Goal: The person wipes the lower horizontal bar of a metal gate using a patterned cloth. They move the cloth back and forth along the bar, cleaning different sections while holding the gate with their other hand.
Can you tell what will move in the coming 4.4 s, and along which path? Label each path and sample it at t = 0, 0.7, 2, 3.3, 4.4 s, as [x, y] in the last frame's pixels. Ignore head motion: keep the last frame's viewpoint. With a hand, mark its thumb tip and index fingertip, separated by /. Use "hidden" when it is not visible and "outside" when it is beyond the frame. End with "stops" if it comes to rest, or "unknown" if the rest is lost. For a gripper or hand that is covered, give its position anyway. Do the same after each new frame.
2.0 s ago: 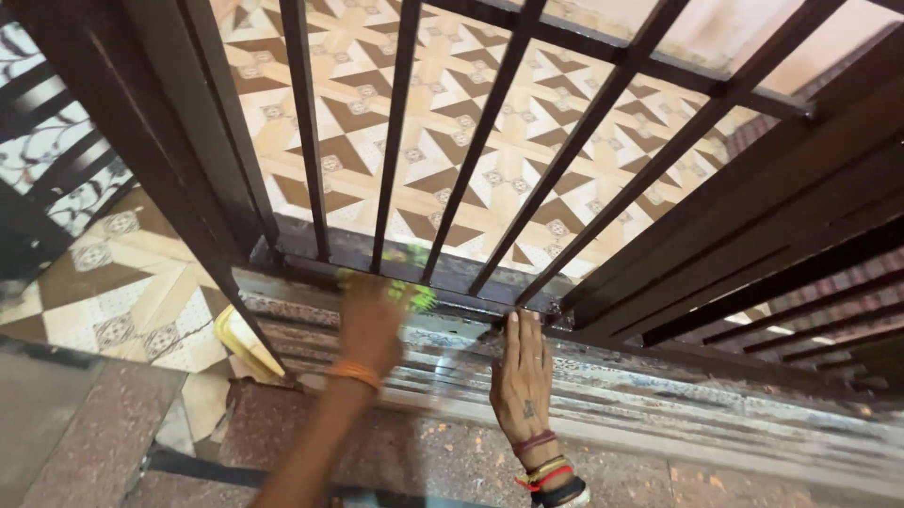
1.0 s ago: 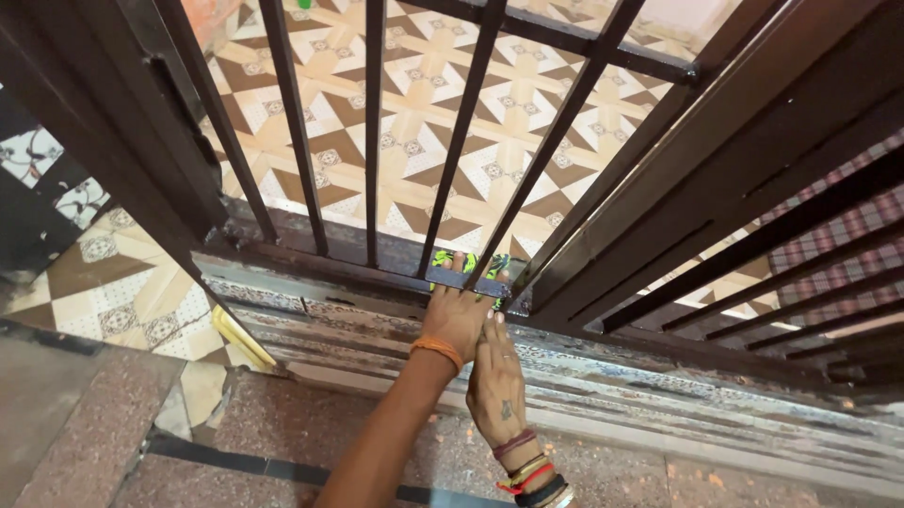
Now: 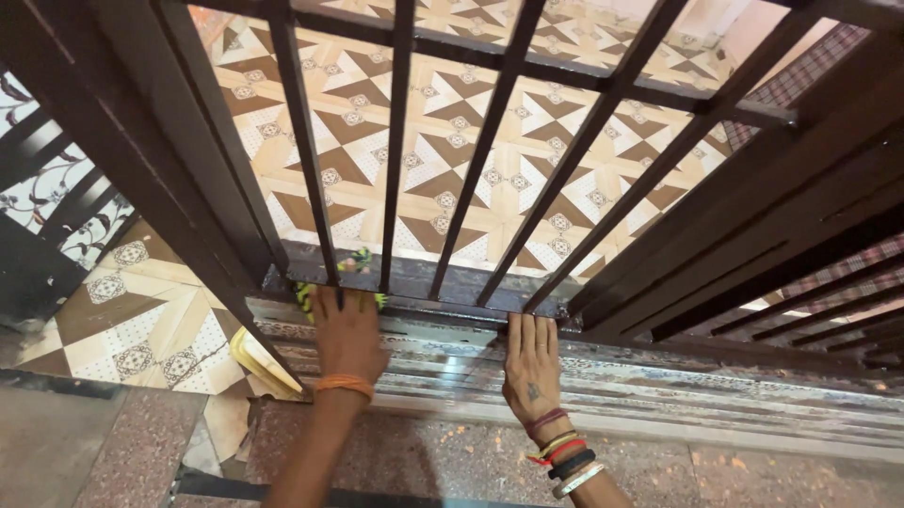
green and black patterned cloth: [340, 288] [440, 312] [352, 290] [519, 299] [460, 310]
left hand: [377, 337]/[368, 280] [440, 362]/[462, 305] [404, 343]/[388, 307] [541, 352]/[542, 299] [472, 364]/[481, 310]
right hand: [520, 359]/[518, 311] [529, 363]/[523, 312] [531, 364]/[524, 312] [576, 378]/[572, 324] [575, 364]/[571, 325]

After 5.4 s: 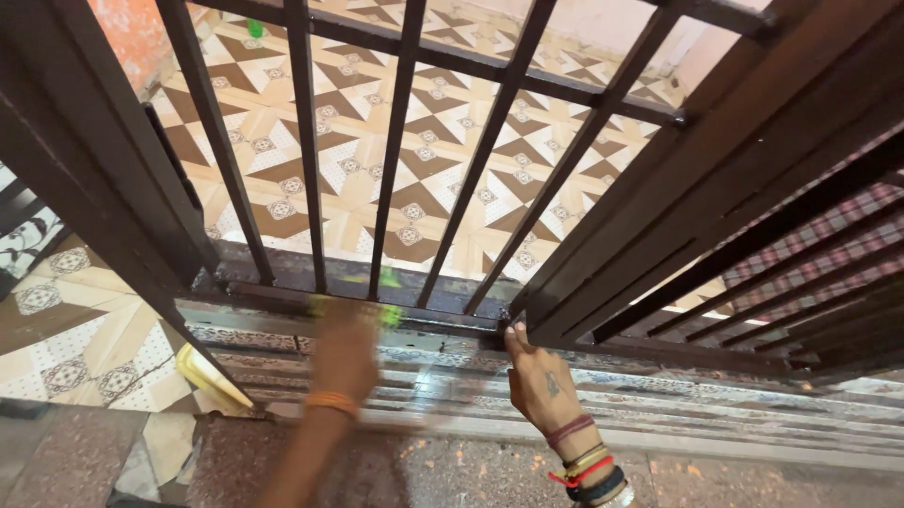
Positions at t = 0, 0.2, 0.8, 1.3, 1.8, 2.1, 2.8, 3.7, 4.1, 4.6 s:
green and black patterned cloth: [360, 303] [264, 279] [429, 327] [352, 291] [406, 325] [261, 291] [382, 305] [440, 323] [266, 285] [459, 314]
left hand: [361, 348]/[368, 331] [299, 330]/[286, 276] [448, 393]/[461, 313] [392, 347]/[379, 287] [415, 353]/[431, 314] [335, 349]/[306, 284] [377, 354]/[406, 317] [430, 373]/[469, 315] [313, 346]/[296, 293] [458, 381]/[484, 319]

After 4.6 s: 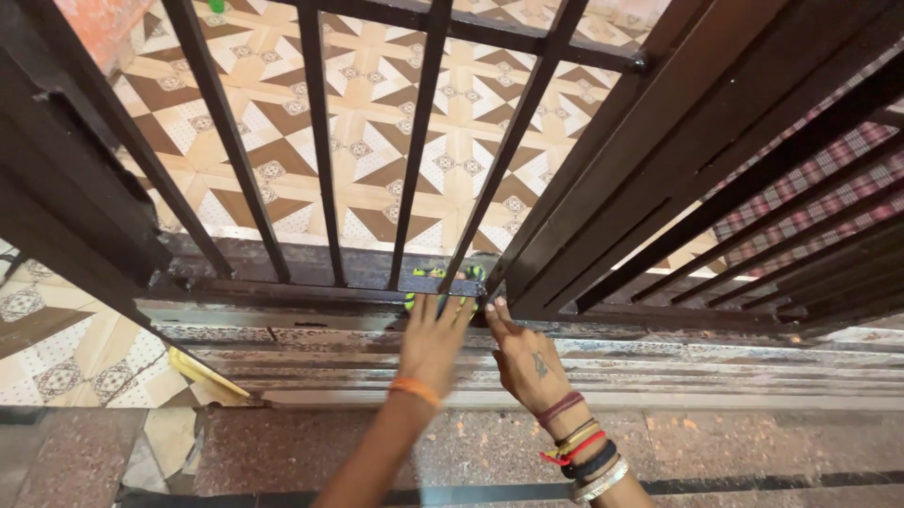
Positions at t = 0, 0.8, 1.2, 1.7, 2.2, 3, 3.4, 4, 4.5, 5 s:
green and black patterned cloth: [442, 292] [401, 285] [422, 298] [251, 274] [440, 300] [449, 285] [320, 282] [439, 294] [254, 282] [453, 290]
left hand: [445, 360]/[468, 295] [427, 352]/[425, 289] [421, 356]/[452, 294] [314, 328]/[287, 270] [445, 351]/[465, 286] [470, 347]/[469, 280] [327, 334]/[335, 301] [469, 362]/[459, 293] [282, 334]/[283, 276] [464, 368]/[468, 297]

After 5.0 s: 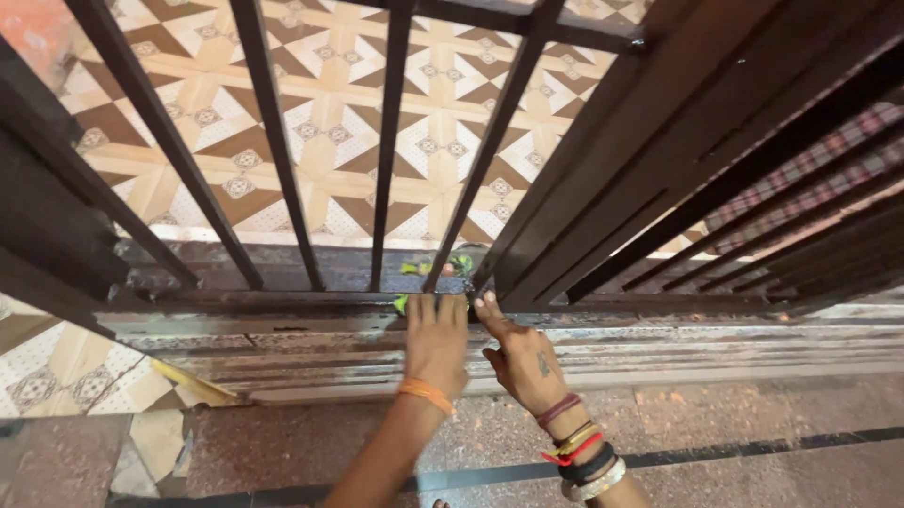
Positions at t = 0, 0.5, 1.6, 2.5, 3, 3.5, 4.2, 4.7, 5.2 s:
green and black patterned cloth: [435, 288] [214, 286] [297, 288] [320, 281] [314, 290] [432, 295] [321, 304] [320, 293] [431, 289]
left hand: [451, 368]/[451, 295] [255, 342]/[243, 281] [283, 365]/[321, 322] [162, 369]/[175, 327] [270, 329]/[266, 248] [251, 284]/[278, 256] [271, 267]/[249, 233] [222, 315]/[267, 252] [233, 329]/[265, 253]
right hand: [491, 357]/[478, 302] [493, 361]/[486, 303] [278, 340]/[304, 289] [288, 316]/[338, 281] [273, 341]/[326, 284] [410, 339]/[441, 289] [335, 355]/[332, 296] [317, 338]/[317, 282] [417, 333]/[429, 295]

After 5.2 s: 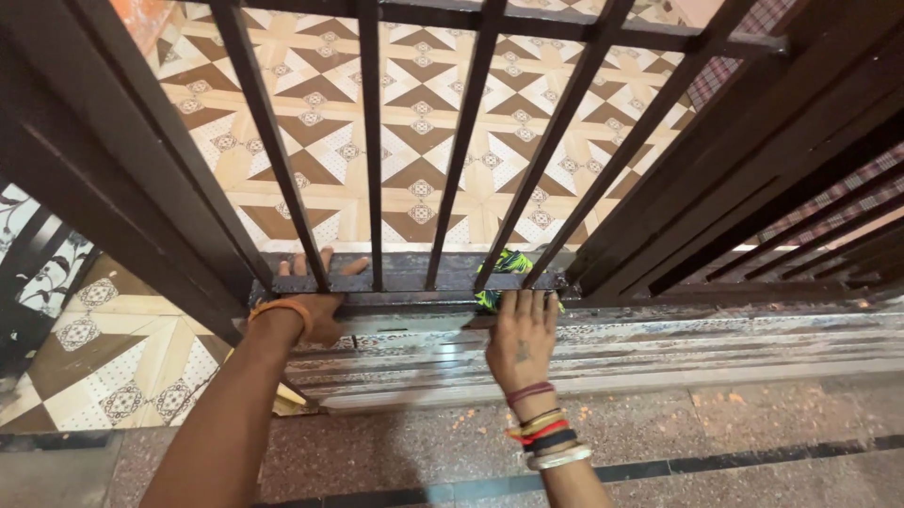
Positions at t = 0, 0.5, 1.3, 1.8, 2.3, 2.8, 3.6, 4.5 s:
green and black patterned cloth: [513, 286] [459, 292] [487, 284] [479, 290] [404, 308] [447, 282] [402, 269] [336, 281]
left hand: [342, 327]/[366, 257] [334, 333]/[365, 254] [338, 336]/[364, 259] [337, 335]/[354, 251] [342, 332]/[355, 256] [342, 339]/[348, 253] [319, 342]/[343, 287] [317, 383]/[333, 327]
right hand: [501, 329]/[511, 292] [456, 341]/[463, 287] [483, 332]/[484, 293] [487, 338]/[489, 287] [427, 349]/[414, 294] [449, 333]/[444, 278] [407, 311]/[395, 283] [358, 325]/[338, 282]

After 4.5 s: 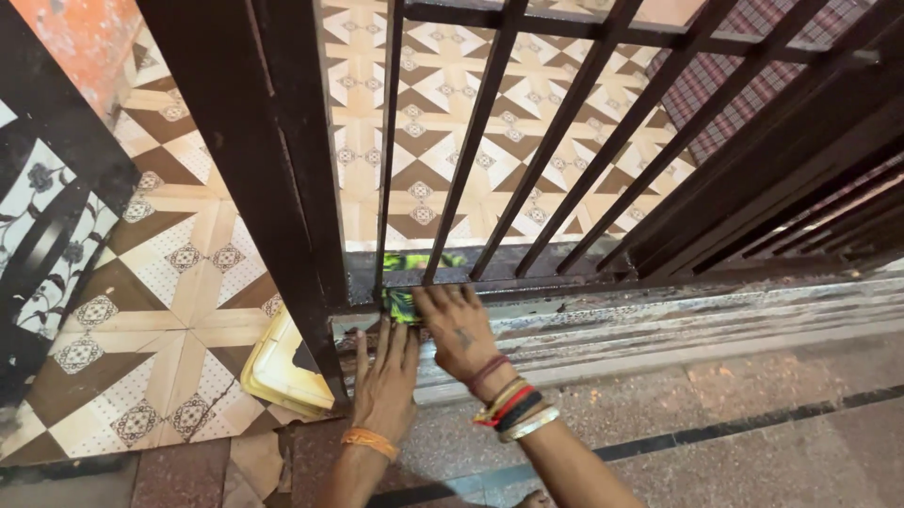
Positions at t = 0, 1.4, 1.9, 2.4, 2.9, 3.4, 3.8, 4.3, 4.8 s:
green and black patterned cloth: [417, 286] [585, 276] [565, 274] [454, 288] [476, 271] [586, 271] [464, 279] [517, 274] [578, 271]
left hand: [399, 388]/[410, 332] [387, 345]/[417, 283] [390, 336]/[418, 283] [390, 333]/[416, 287] [389, 337]/[418, 286] [392, 342]/[417, 283] stops
right hand: [441, 328]/[419, 287] [579, 321]/[582, 274] [577, 322]/[565, 282] [474, 337]/[456, 291] [482, 315]/[483, 287] [587, 313]/[589, 277] [485, 330]/[474, 285] [517, 320]/[516, 292] [589, 315]/[581, 271]

